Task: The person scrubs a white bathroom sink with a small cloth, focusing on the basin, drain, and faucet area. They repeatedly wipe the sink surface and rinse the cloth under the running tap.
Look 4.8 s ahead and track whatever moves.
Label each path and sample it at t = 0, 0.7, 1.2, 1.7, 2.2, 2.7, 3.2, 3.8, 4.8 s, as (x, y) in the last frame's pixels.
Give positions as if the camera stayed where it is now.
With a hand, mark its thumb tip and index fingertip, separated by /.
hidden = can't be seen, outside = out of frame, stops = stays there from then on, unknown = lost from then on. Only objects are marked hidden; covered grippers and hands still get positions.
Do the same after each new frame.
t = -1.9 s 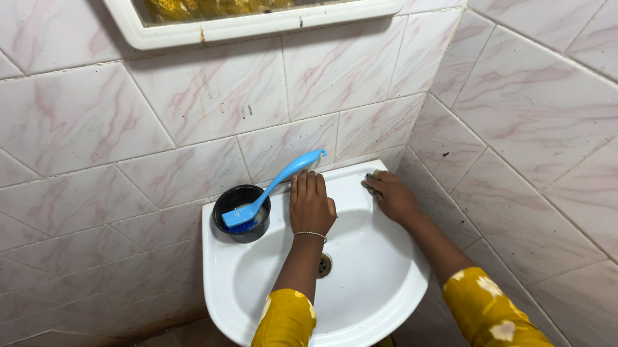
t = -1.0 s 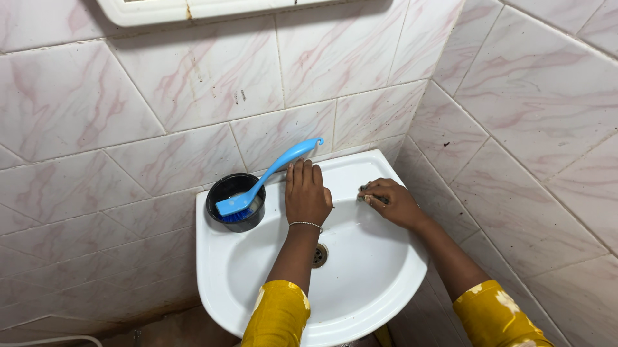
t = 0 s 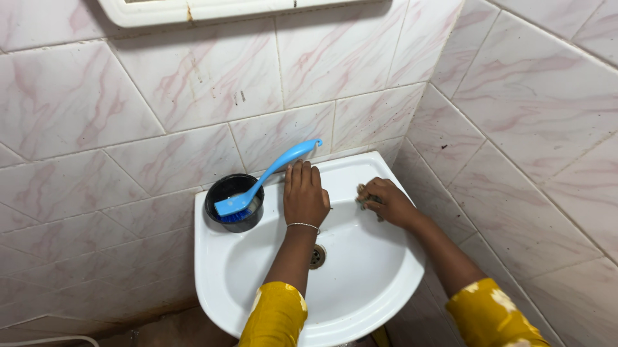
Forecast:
small grey-green scrubbing cloth: (366, 196) (370, 195) (364, 178) (372, 192) (387, 214) (388, 217) (387, 237) (343, 299) (317, 312)
left hand: (317, 187)/(313, 168) (316, 188)/(313, 173) (318, 186)/(314, 181) (318, 187)/(314, 183) stops
right hand: (363, 205)/(360, 199) (368, 195)/(366, 194) (359, 175)/(355, 169) (371, 190)/(367, 184) (383, 217)/(377, 209) (387, 218)/(379, 209) (387, 237)/(383, 228) (339, 291)/(346, 295) (301, 327)/(302, 322)

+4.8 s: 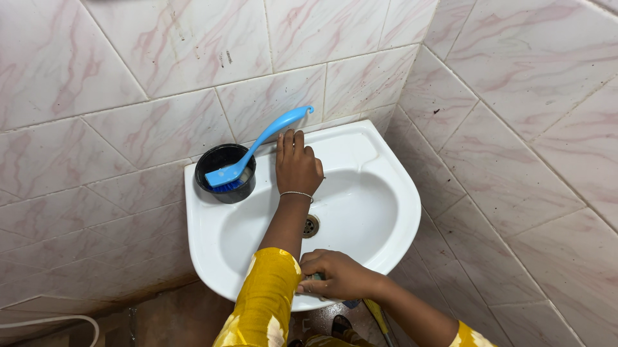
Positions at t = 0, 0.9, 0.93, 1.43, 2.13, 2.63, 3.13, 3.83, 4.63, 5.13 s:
small grey-green scrubbing cloth: (315, 278) (338, 283) (339, 282) hidden hidden hidden hidden hidden (335, 265) (330, 261)
right hand: (299, 293)/(300, 289) (315, 261)/(318, 262) (316, 256)/(321, 262) (346, 248)/(356, 251) (316, 271)/(319, 269) (299, 277)/(308, 277) (322, 257)/(330, 261) (306, 274)/(316, 272) (325, 257)/(339, 262) (321, 274)/(329, 266)

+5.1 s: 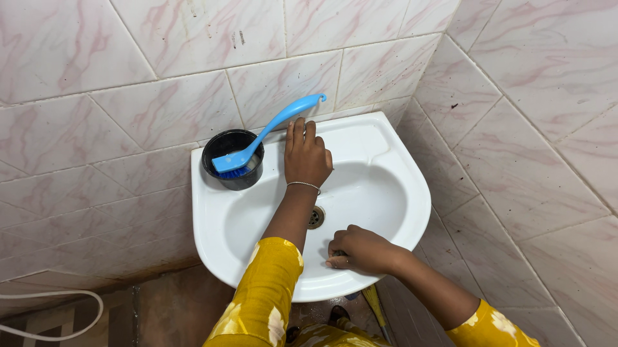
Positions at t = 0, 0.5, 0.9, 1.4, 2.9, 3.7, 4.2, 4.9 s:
small grey-green scrubbing cloth: (338, 255) (338, 248) (351, 254) (346, 255) hidden hidden (375, 222) (358, 243)
right hand: (328, 268)/(336, 260) (325, 253)/(334, 252) (329, 248)/(339, 255) (351, 278)/(324, 258) (332, 260)/(338, 262) (356, 234)/(362, 237) (360, 228)/(367, 229) (338, 243)/(348, 247)

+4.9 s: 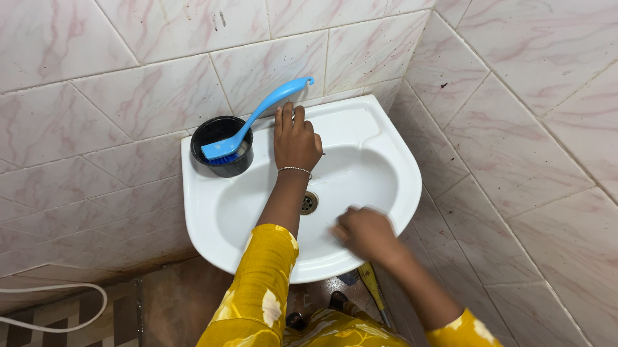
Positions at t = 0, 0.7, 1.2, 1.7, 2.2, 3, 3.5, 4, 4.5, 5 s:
small grey-green scrubbing cloth: (350, 227) (331, 250) (330, 250) (315, 256) (318, 252) hidden hidden (327, 248) (322, 254) (325, 254)
right hand: (331, 228)/(341, 232) (319, 247)/(323, 243) (322, 249)/(323, 245) (319, 251)/(319, 248) (318, 250)/(319, 246) (341, 223)/(347, 223) (333, 230)/(338, 228) (320, 248)/(322, 241) (316, 255)/(318, 248) (319, 258)/(319, 249)

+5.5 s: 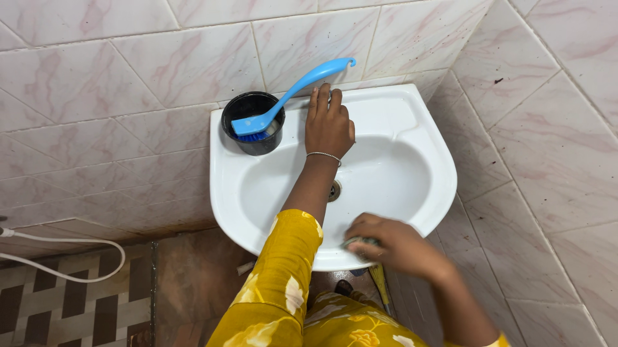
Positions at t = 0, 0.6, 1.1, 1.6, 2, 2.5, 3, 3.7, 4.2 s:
small grey-green scrubbing cloth: (361, 243) (395, 215) (425, 183) (394, 125) (364, 133) (362, 120) (364, 113) (380, 104) (396, 120)
left hand: (345, 118)/(339, 118) (345, 118)/(339, 118) (345, 119)/(339, 120) (344, 121)/(340, 107) (341, 118)/(332, 91) stops
right hand: (355, 247)/(351, 238) (391, 216)/(392, 212) (421, 184)/(419, 173) (390, 123)/(389, 111) (366, 129)/(358, 115) (362, 121)/(353, 110) (365, 117)/(363, 108) (388, 105)/(383, 96) (406, 125)/(401, 115)

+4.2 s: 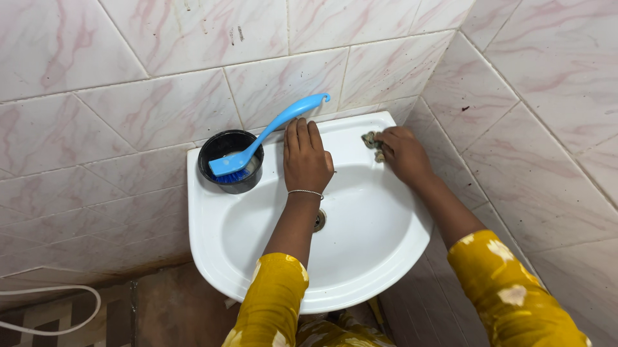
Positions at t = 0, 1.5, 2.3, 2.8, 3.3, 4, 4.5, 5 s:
small grey-green scrubbing cloth: (374, 144) (349, 151) (339, 166) (370, 161) (377, 152) (378, 158) (389, 175) (390, 194)
right hand: (384, 148)/(378, 139) (350, 154)/(350, 148) (338, 172)/(338, 161) (367, 169)/(368, 157) (380, 159)/(377, 146) (378, 161)/(377, 152) (386, 180)/(386, 171) (390, 200)/(387, 190)

